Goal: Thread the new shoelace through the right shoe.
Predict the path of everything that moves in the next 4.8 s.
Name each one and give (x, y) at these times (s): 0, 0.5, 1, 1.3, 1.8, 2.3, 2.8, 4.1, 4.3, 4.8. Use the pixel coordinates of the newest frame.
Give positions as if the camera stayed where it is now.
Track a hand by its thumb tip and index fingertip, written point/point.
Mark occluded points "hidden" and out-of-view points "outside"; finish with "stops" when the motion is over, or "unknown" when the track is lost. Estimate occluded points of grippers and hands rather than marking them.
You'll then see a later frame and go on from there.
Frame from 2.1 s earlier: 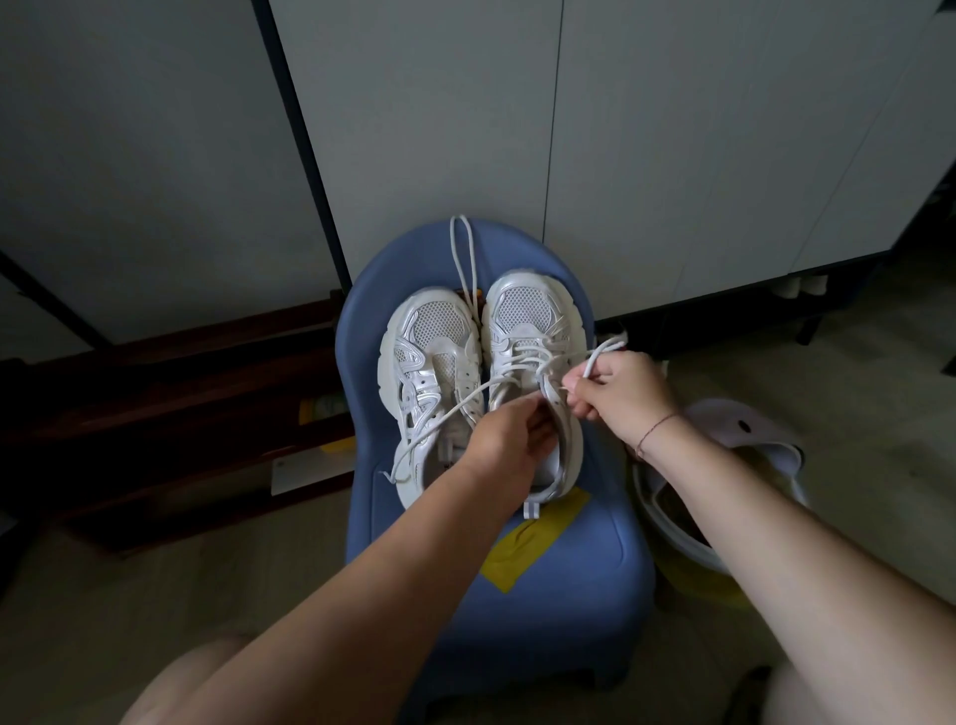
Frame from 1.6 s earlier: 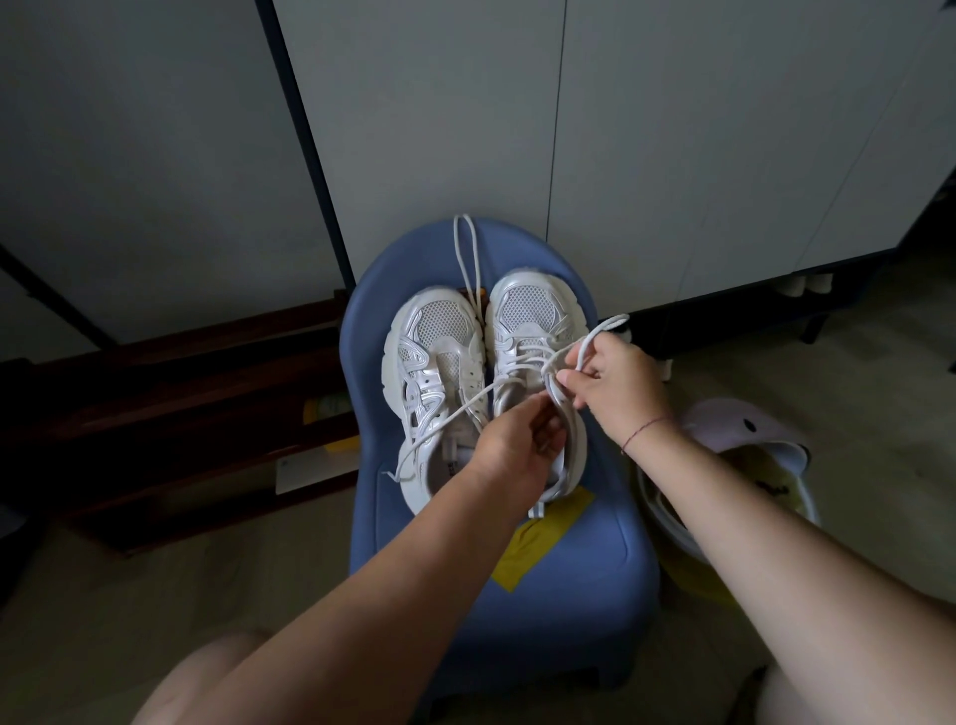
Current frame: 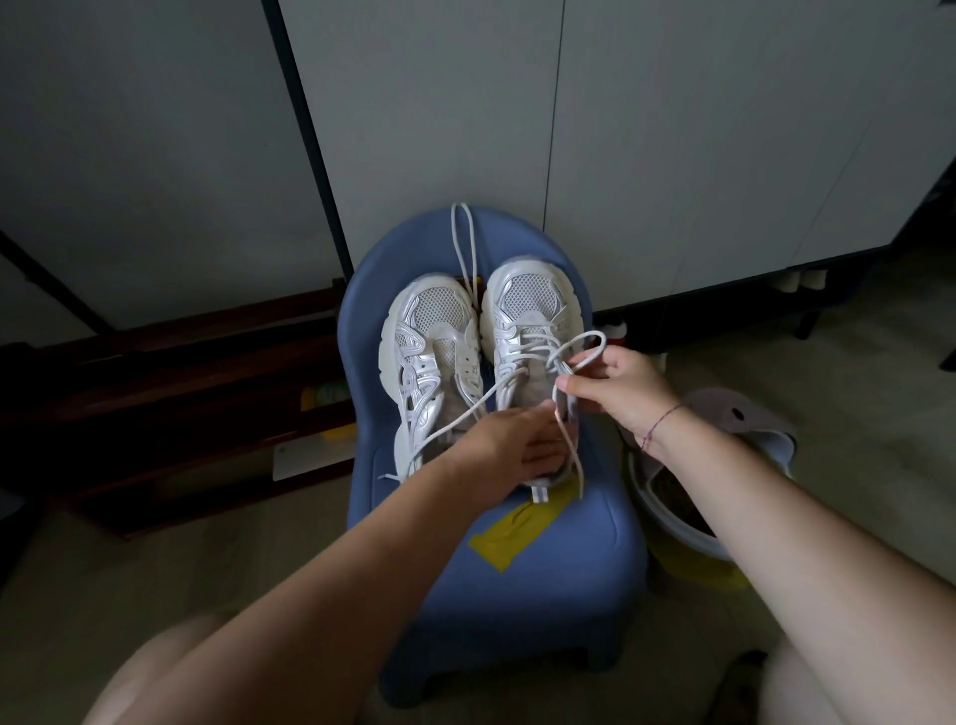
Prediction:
white shoelace: (541, 359) (539, 359) (537, 358) (530, 358) (524, 357) (519, 350) stops
left hand: (558, 401)/(574, 418) (568, 471)/(572, 483) (567, 443)/(576, 465) (542, 428)/(536, 450) (506, 394)/(501, 404) (465, 349)/(476, 370) (479, 356)/(492, 375) (493, 358)/(480, 359) (493, 353)/(483, 357) (507, 360)/(497, 364)
right hand: (554, 384)/(565, 364) (550, 382)/(559, 370) (545, 381)/(557, 368) (541, 378)/(555, 366) (537, 360)/(531, 335) (570, 335)/(550, 336) (544, 317)/(540, 330) (491, 379)/(484, 376) (493, 378)/(488, 372) (501, 381)/(490, 373)

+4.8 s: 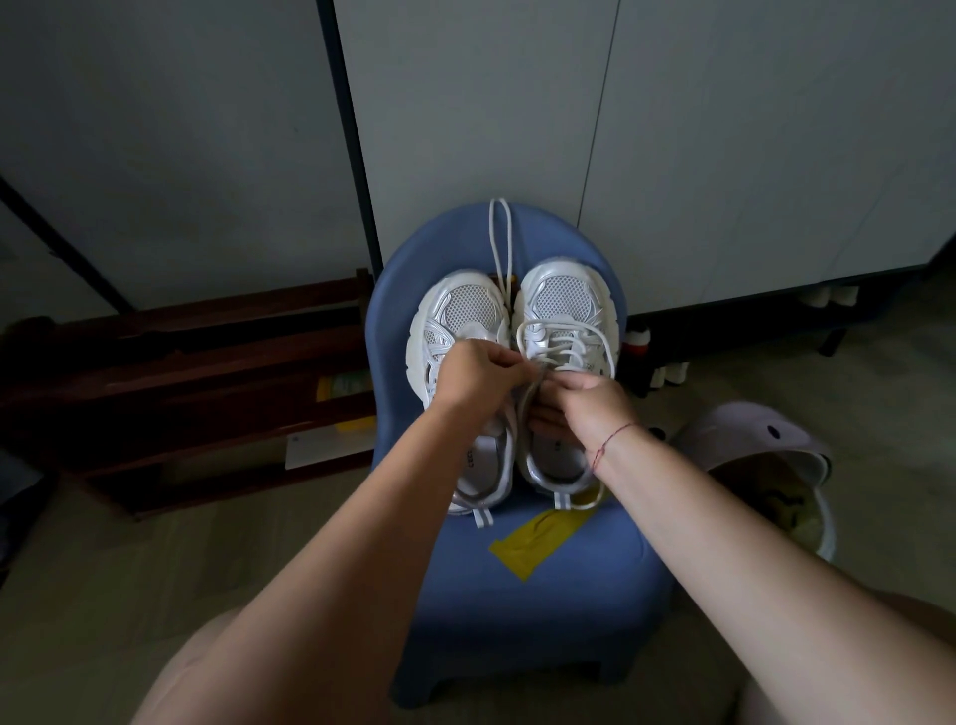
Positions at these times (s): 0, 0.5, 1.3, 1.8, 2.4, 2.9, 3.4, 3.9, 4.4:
left hand: (542, 364)/(530, 366) (525, 370)/(517, 363) (528, 371)/(522, 364) (529, 369)/(522, 367) (533, 366)/(518, 365) (605, 384)/(610, 414) (581, 378)/(595, 402) (570, 379)/(588, 398) (570, 385)/(580, 408)
right hand: (533, 385)/(524, 376) (554, 446)/(543, 463) (527, 478)/(537, 482) (534, 397)/(528, 419) (542, 470)/(557, 476) (608, 355)/(609, 365) (618, 340)/(610, 346) (603, 344)/(596, 352) (590, 370)/(590, 374)

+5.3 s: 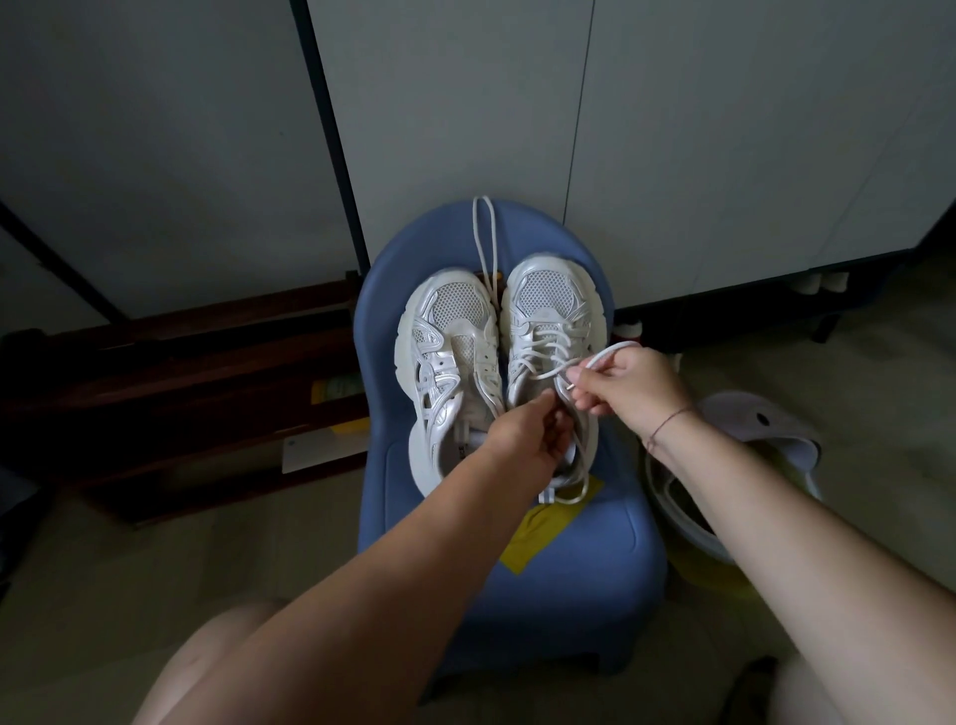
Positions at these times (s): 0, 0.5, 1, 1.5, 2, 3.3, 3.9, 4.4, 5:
left hand: (555, 395)/(562, 403) (566, 391)/(570, 401) (560, 482)/(557, 492) (558, 409)/(570, 425) (598, 512)/(600, 532) (536, 363)/(551, 391) (512, 363)/(526, 389) (511, 363)/(528, 378) (507, 372)/(501, 358)
right hand: (571, 371)/(577, 383) (552, 387)/(573, 385) (566, 387)/(583, 384) (553, 390)/(564, 381) (551, 387)/(571, 386) (583, 377)/(580, 385) (576, 337)/(567, 331) (553, 340)/(554, 338) (508, 374)/(518, 405)

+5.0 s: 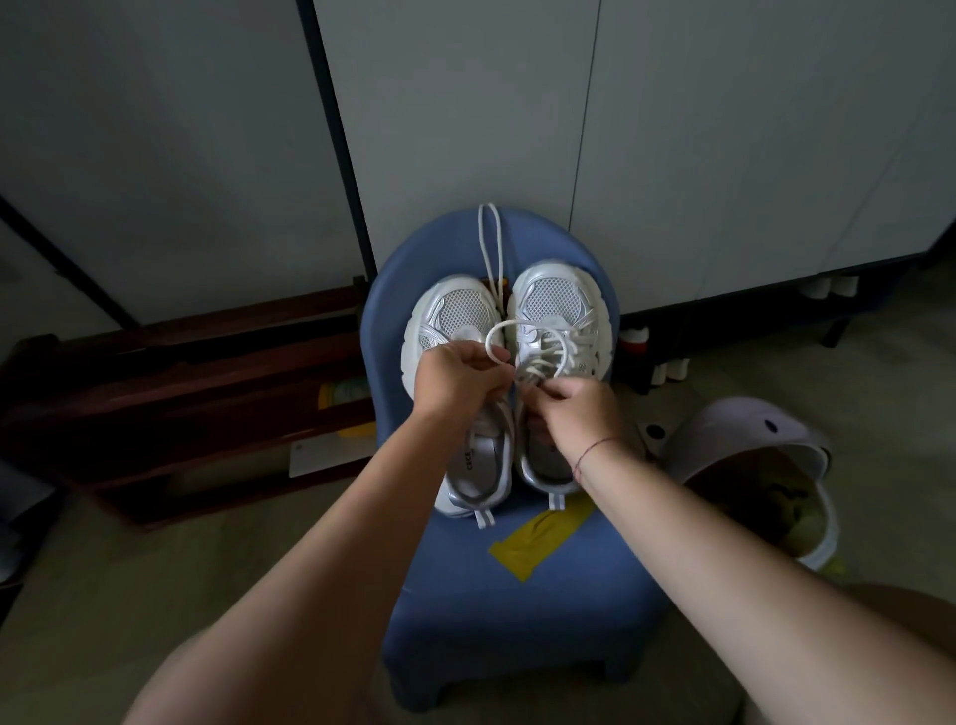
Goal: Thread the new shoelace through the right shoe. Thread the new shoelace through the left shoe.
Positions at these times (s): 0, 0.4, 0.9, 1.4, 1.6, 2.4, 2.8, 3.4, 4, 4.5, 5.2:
white shoelace: (548, 356) (547, 356) (546, 357) (547, 357) (549, 358) (548, 360) (549, 358) (545, 359) (549, 363) (547, 360) (532, 367)
left hand: (513, 378)/(507, 364) (527, 372)/(518, 364) (522, 370)/(516, 367) (529, 375)/(517, 376) (522, 374)/(510, 373) (529, 388)/(508, 380) (527, 386)/(508, 379) (526, 387)/(507, 381) (525, 385)/(511, 377) (479, 339)/(457, 332) (469, 356)/(417, 364)
right hand: (513, 380)/(524, 410) (524, 387)/(520, 393) (524, 391)/(519, 389) (524, 392)/(518, 386) (532, 400)/(524, 394) (559, 404)/(553, 414) (532, 395)/(533, 413) (527, 404)/(532, 417) (527, 414)/(534, 439) (529, 420)/(539, 438) (462, 250)/(466, 258)

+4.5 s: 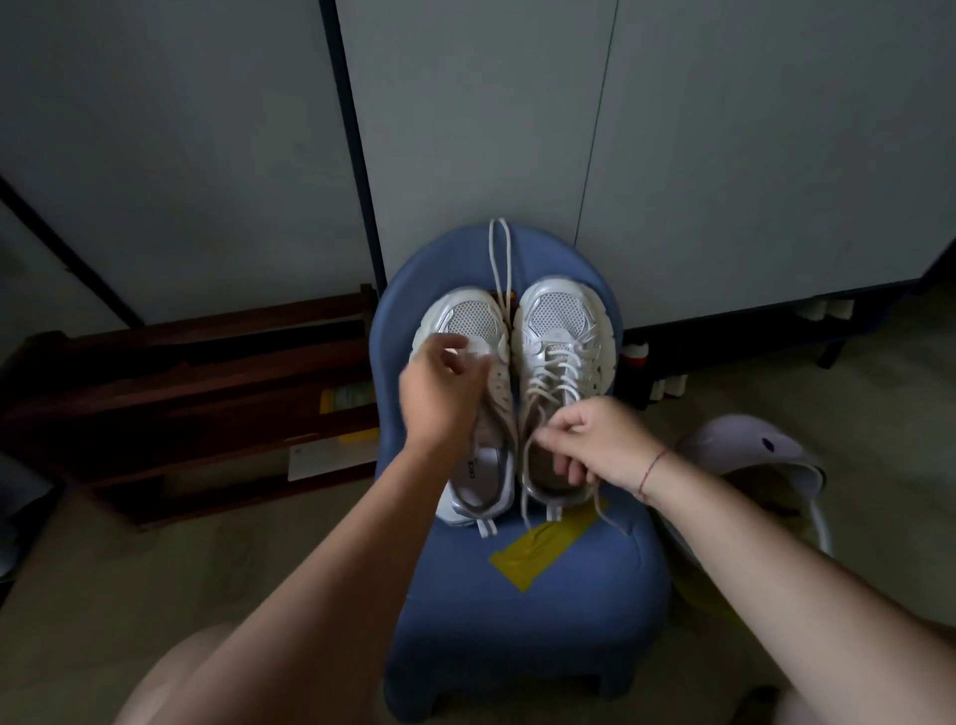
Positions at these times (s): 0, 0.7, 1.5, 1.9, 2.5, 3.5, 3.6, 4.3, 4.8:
white shoelace: (556, 375) (545, 394) stops
white shoelace: (502, 268) (488, 266) (549, 265) (552, 358) (516, 436) (542, 455) (539, 455) (510, 462) (511, 461)
left hand: (487, 352)/(466, 343) (476, 368)/(424, 373) (467, 353)/(434, 376) (537, 405)/(547, 438) (475, 351)/(471, 374) (479, 350)/(477, 374) (475, 356)/(480, 388) (483, 377)/(493, 368) (489, 372)/(488, 372)
right hand: (534, 433)/(543, 451) (472, 264)/(476, 272) (555, 260)/(530, 281) (565, 365)/(559, 369) (512, 412)/(516, 457) (537, 347)/(521, 342) (527, 345)/(513, 344) (500, 345)/(504, 344) (492, 348)/(499, 350)

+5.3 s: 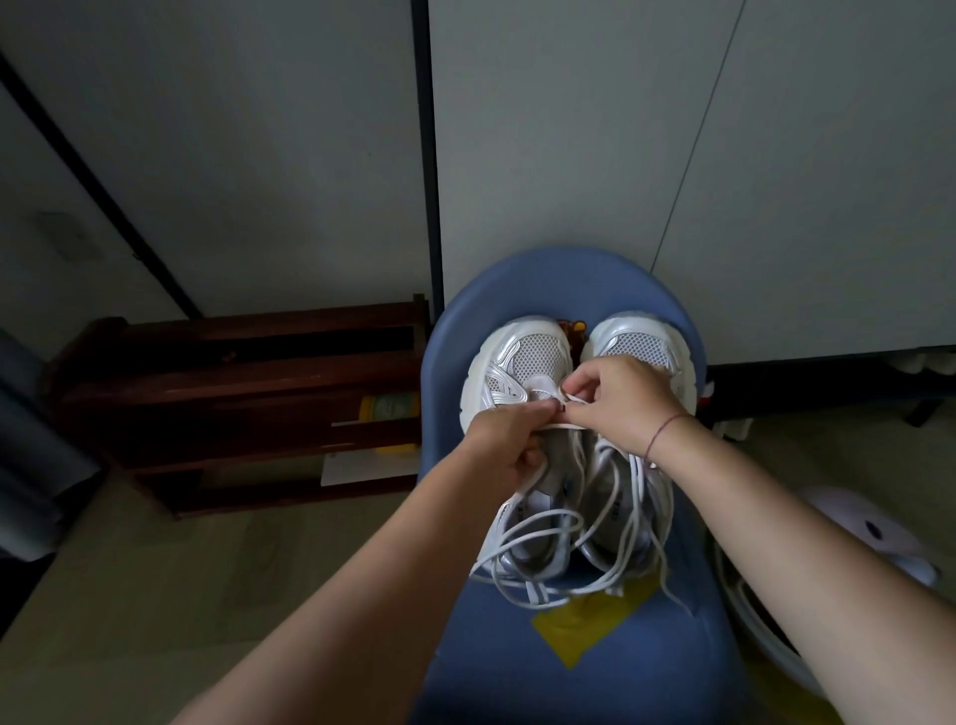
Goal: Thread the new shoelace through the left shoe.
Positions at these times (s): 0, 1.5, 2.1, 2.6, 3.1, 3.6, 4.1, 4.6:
white shoelace: (571, 522) (527, 594) (526, 592) (539, 579) (542, 569) (539, 572) (575, 572) (573, 560)
left hand: (556, 408)/(557, 413) (557, 401)/(548, 430) (562, 412)/(556, 408) (518, 666)/(508, 665) (555, 414)/(553, 444) (568, 447)/(558, 478) (581, 478)/(581, 505) (554, 413)/(555, 440)

